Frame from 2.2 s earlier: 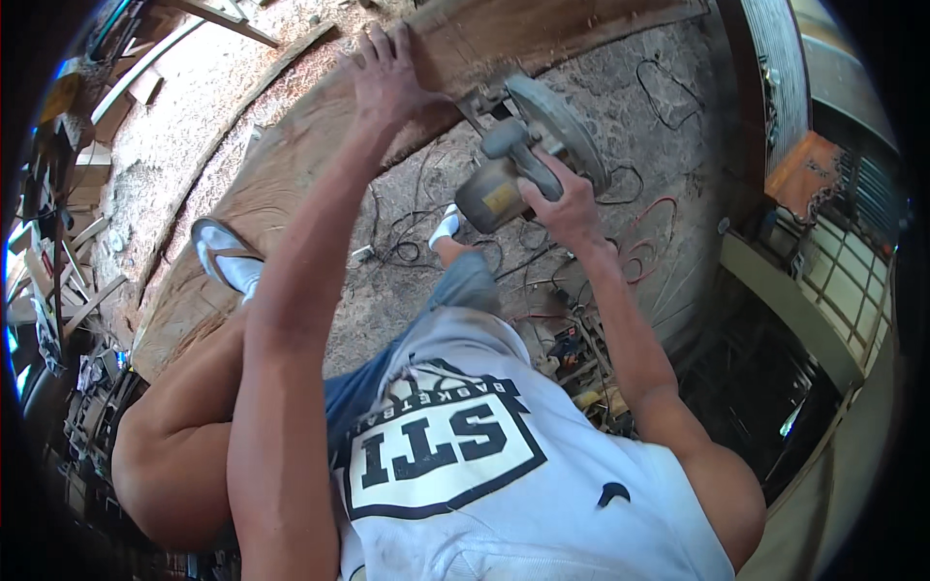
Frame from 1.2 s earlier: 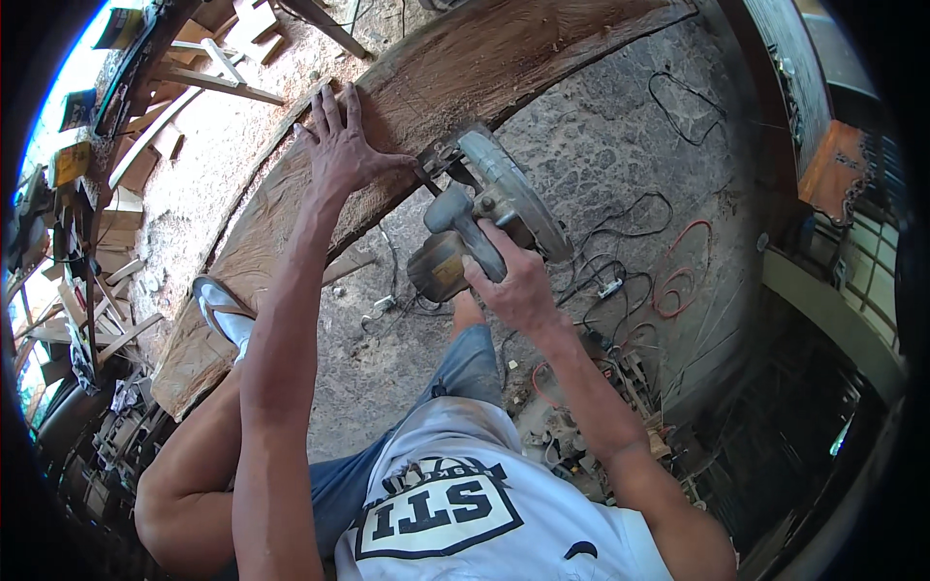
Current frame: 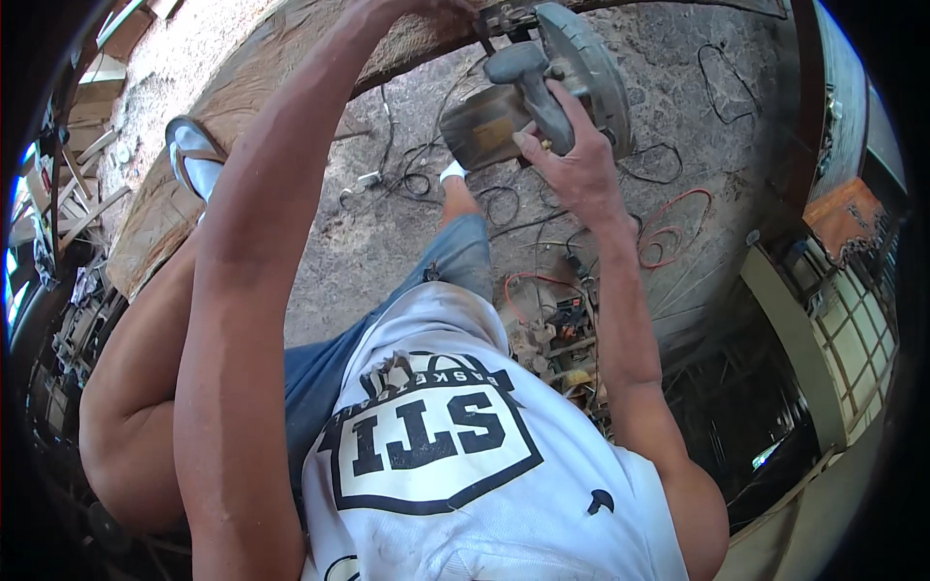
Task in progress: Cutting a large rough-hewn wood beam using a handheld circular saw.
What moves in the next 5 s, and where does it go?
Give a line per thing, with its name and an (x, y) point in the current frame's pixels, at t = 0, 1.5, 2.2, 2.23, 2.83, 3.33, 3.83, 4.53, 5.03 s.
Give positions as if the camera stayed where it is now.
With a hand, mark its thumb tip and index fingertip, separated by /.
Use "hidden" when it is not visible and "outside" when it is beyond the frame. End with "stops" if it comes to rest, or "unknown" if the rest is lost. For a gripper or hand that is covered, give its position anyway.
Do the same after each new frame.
handheld circular saw: (535, 93) (546, 90) (601, 229) (600, 233) (547, 337) (503, 329) (531, 317) (503, 283) (464, 240)
left hand: (480, 13)/outside outside outside outside outside (330, 11)/outside (402, 192)/(390, 177) (365, 189)/(355, 187) (361, 180)/(350, 180)
right hand: (529, 137)/(551, 86) (521, 105)/(542, 85) (588, 228)/(597, 219) (586, 234)/(595, 225) (543, 332)/(545, 328) (502, 337)/(500, 334) (527, 323)/(530, 317) (501, 308)/(514, 297) (460, 260)/(473, 249)

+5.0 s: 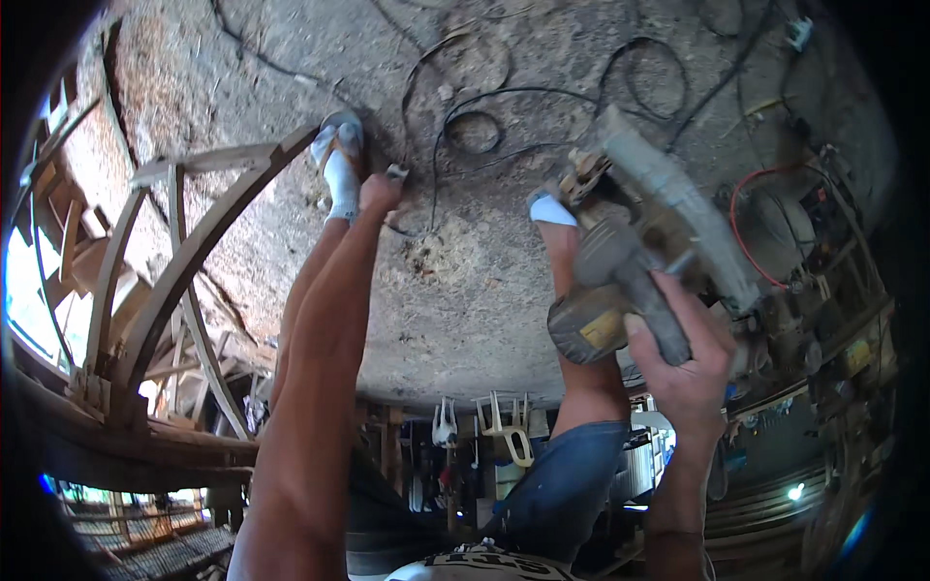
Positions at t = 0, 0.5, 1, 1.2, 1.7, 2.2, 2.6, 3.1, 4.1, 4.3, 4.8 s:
handheld circular saw: (639, 254) (757, 348) (704, 386) (731, 397) (813, 458) hidden hidden hidden hidden hidden hidden
white extension socket with black cord: (395, 174) (592, 112) (725, 103) stops
left hand: (419, 184)/(407, 194) (604, 129)/(579, 140) (647, 130)/(622, 109) (490, 201)/(471, 197) (198, 443)/(194, 416) unknown
right hand: (649, 325)/(674, 276) (736, 414)/(762, 377) (701, 416)/(713, 393) (719, 430)/(735, 403) (800, 487)/(822, 455) unknown

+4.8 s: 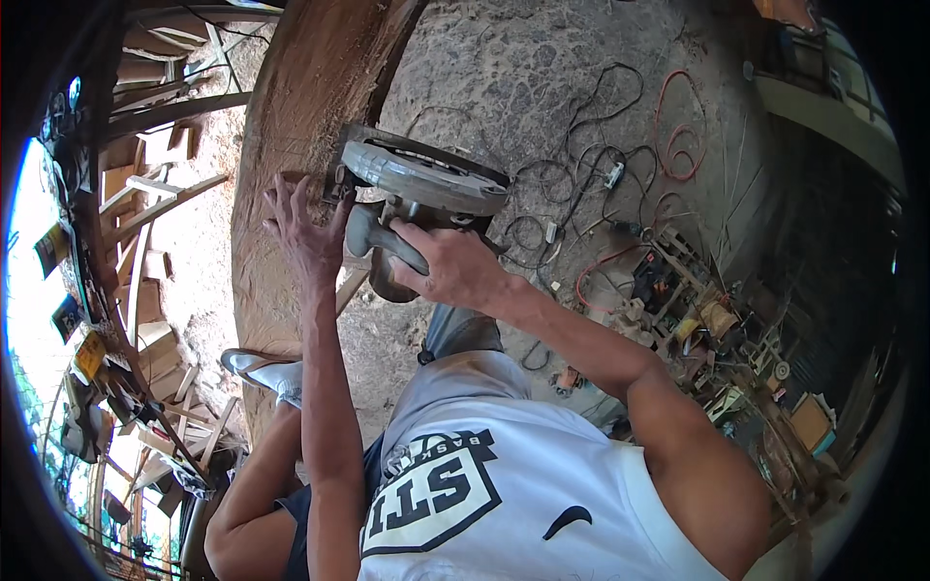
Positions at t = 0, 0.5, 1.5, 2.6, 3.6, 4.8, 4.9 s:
handheld circular saw: (416, 200) (409, 202) (389, 212) (412, 207) (409, 193) (395, 182) (392, 182)
left hand: (349, 198)/(305, 176) (358, 199)/(320, 182) (365, 196)/(284, 171) (332, 201)/(283, 176) (434, 156)/(383, 114) (415, 145)/(356, 158) (411, 143)/(353, 158)
right hand: (400, 269)/(402, 225) (407, 271)/(406, 229) (414, 261)/(411, 221) (396, 273)/(398, 230) (414, 270)/(411, 239) stops

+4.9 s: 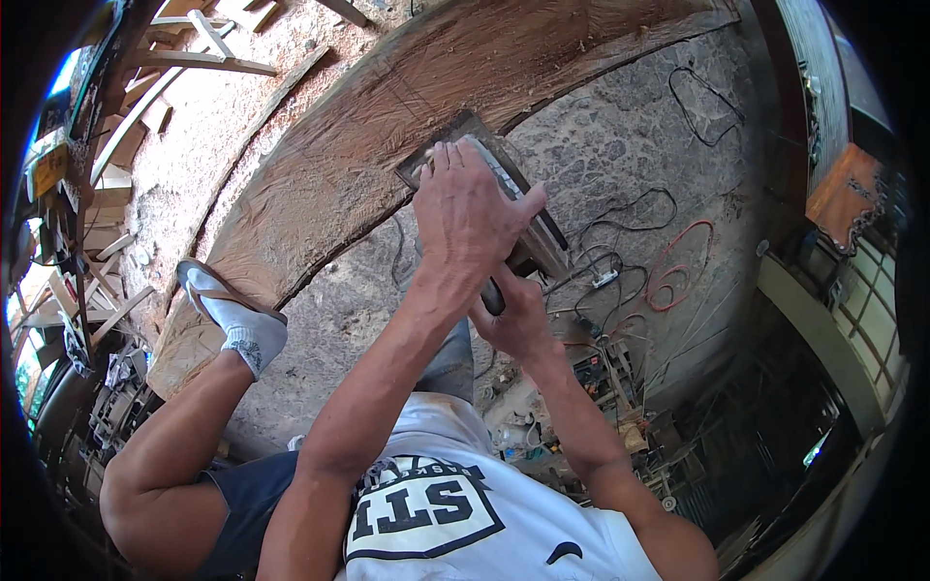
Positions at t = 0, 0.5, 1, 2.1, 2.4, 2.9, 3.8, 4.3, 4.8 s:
handheld circular saw: (491, 206) (484, 199) (477, 211) (461, 198) (453, 194) (447, 188) (431, 173) (431, 172) (425, 169)
left hand: (537, 187)/(470, 157) (540, 190)/(471, 159) (428, 161)/(362, 107) (387, 150)/(321, 90) (385, 145)/(323, 90) (377, 135)/(326, 88) (363, 118)/(329, 88) (374, 117)/(340, 90) (363, 109)/(327, 89)
right hand: (460, 298)/(480, 257) (460, 289)/(476, 251) (464, 275)/(477, 236) (462, 265)/(473, 223) (455, 261)/(470, 219) (449, 250)/(462, 206) (434, 232)/(446, 186) (442, 228)/(455, 184) (426, 220)/(441, 179)

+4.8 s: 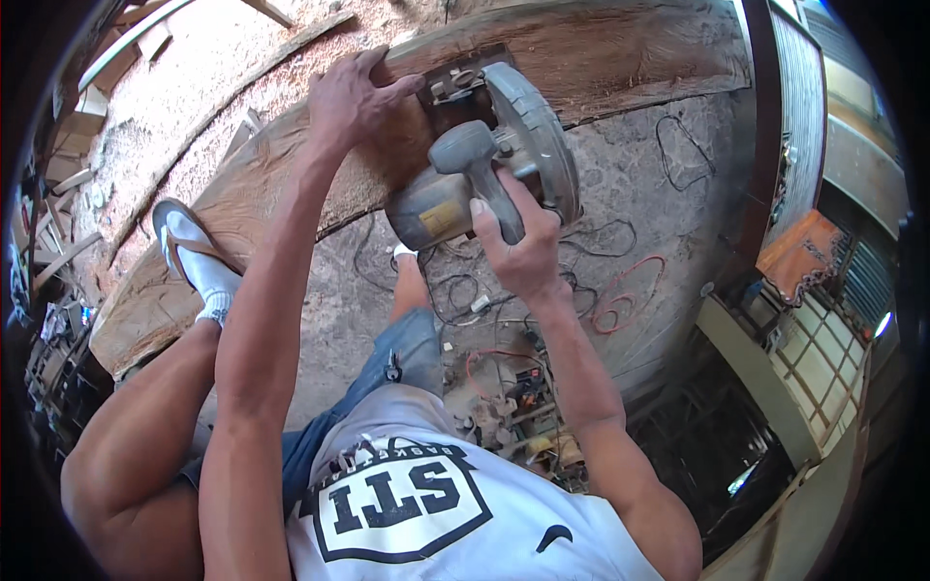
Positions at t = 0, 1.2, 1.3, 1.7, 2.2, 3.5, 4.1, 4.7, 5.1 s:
handheld circular saw: (488, 157) (463, 115) (463, 110) (436, 96) (453, 91) (424, 39) (550, 56) (608, 288) (566, 320)
left hand: (420, 81)/(381, 49) (402, 41)/(374, 76) (402, 39)/(374, 78) (320, 81)/(321, 76) (321, 81)/(310, 89) (319, 90)/(309, 92) (291, 66)/(281, 73) unknown
right hand: (480, 205)/(497, 170) (461, 157)/(479, 116) (460, 151)/(479, 113) (453, 137)/(471, 102) (447, 120)/(467, 86) (410, 44)/(423, 27) (511, 43)/(522, 29) (613, 292)/(618, 282) (577, 328)/(580, 316)

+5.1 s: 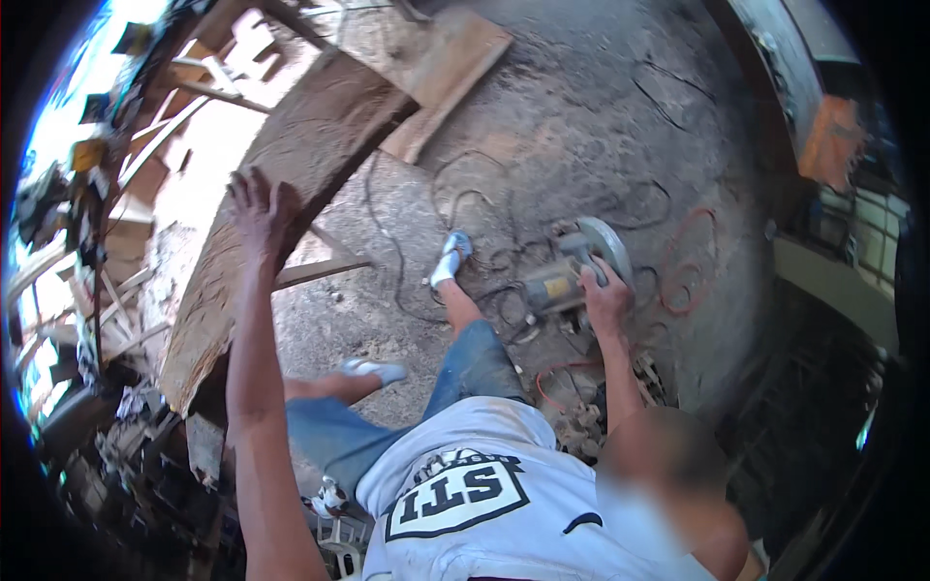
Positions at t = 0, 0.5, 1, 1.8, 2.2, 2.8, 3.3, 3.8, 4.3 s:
handheld circular saw: (578, 267) (609, 360) (465, 385) (366, 381) (361, 447) (389, 486) (402, 472) (417, 477) (423, 498)
large rough-hewn wood beam: (269, 211) (269, 211) (269, 211) (269, 211) (269, 211) (282, 214) (274, 247) (280, 248) (315, 251)
left hand: (284, 194)/(255, 172) (305, 345)/(286, 332) (389, 500)/(400, 500) (314, 493)/(324, 491) (201, 430)/(196, 425) (191, 367)/(174, 356) (242, 415)/(222, 405) (246, 408)/(236, 395) (300, 435)/(293, 422)
right hand: (591, 270)/(596, 260) (617, 363)/(626, 345) (471, 386)/(480, 363) (353, 384)/(366, 369) (351, 450)/(365, 440) (377, 489)/(388, 488) (394, 473)/(399, 470) (405, 478)/(419, 470) (417, 503)/(423, 502)

